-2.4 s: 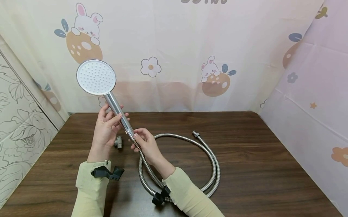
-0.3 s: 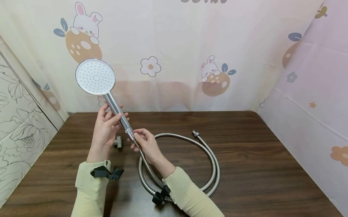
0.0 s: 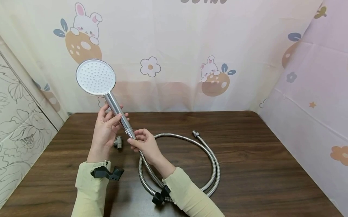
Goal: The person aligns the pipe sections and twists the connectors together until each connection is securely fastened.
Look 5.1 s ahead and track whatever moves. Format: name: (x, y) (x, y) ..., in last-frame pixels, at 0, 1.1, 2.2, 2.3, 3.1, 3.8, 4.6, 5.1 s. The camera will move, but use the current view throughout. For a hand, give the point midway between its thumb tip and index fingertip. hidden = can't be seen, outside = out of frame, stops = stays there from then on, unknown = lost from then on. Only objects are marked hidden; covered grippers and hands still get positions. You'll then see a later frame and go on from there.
chrome handheld shower head: (103, 90) (102, 90) (102, 90) (102, 90) (102, 90) (104, 91) (103, 93) (95, 99)
left hand: (120, 107) (119, 107) (119, 107) (119, 107) (119, 107) (120, 108) (118, 109) (112, 114)
right hand: (135, 137) (136, 135) (135, 137) (135, 137) (136, 134) (135, 138) (132, 139) (128, 144)

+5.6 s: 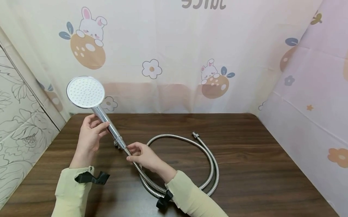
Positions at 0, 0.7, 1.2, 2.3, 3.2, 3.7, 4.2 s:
chrome handheld shower head: (92, 104) (92, 114) (94, 120) (100, 128) (100, 132) (100, 133) (99, 135)
left hand: (109, 118) (107, 126) (106, 131) (109, 138) (108, 141) (109, 142) (110, 145)
right hand: (131, 155) (131, 162) (131, 166) (129, 169) stops

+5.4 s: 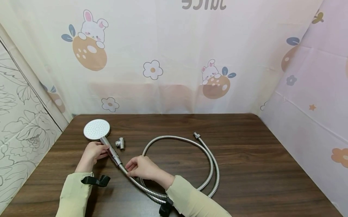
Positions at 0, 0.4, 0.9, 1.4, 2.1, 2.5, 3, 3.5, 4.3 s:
small metal T-shaped valve connector: (121, 143) (121, 143) (121, 143) (121, 143) (121, 143) (121, 143) (126, 142) stops
left hand: (110, 147) (108, 144) (108, 141) (116, 136) (126, 138) (132, 141) (132, 142) (131, 145) (135, 141)
right hand: (130, 174) (134, 172) (143, 168) (155, 159) (170, 150) (180, 145) (190, 137) (201, 133) (204, 140)

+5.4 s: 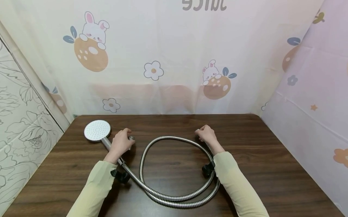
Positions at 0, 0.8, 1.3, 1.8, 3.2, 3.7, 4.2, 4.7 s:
small metal T-shaped valve connector: (131, 139) (135, 136) (136, 133) (138, 131) (147, 127) (150, 127) (152, 126) (154, 126)
left hand: (137, 136) (141, 132) (143, 129) (144, 127) (153, 123) (154, 123) (158, 121) (160, 122)
right hand: (204, 133) (200, 130) (198, 124) (195, 122) (187, 125) (183, 125) (179, 127) (174, 128)

